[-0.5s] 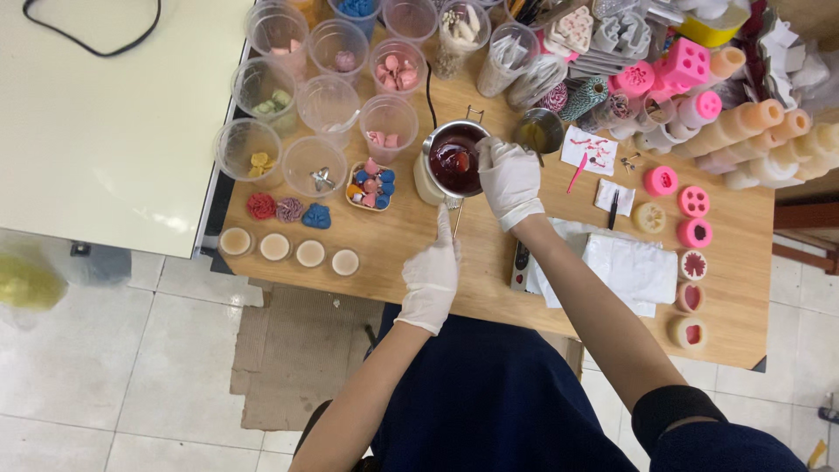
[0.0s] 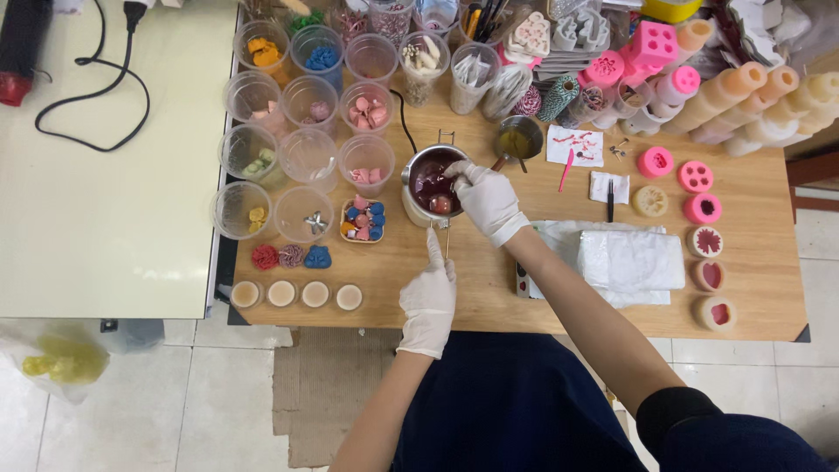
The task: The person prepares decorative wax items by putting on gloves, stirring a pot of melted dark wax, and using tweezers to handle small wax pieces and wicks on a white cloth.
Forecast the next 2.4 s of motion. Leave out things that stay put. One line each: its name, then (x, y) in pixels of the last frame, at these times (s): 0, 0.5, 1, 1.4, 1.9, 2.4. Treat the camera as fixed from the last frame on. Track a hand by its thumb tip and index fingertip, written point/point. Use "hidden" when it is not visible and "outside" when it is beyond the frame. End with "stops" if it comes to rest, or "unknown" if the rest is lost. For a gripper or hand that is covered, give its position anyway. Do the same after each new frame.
small metal spoon: (443, 195) (449, 183) (440, 172) (436, 173) (447, 187) (465, 184)
right hand: (461, 176)/(454, 174) (460, 178)/(461, 178) (446, 194)/(444, 175) (449, 197)/(442, 178) (454, 208)/(450, 196) (471, 178)/(473, 179)

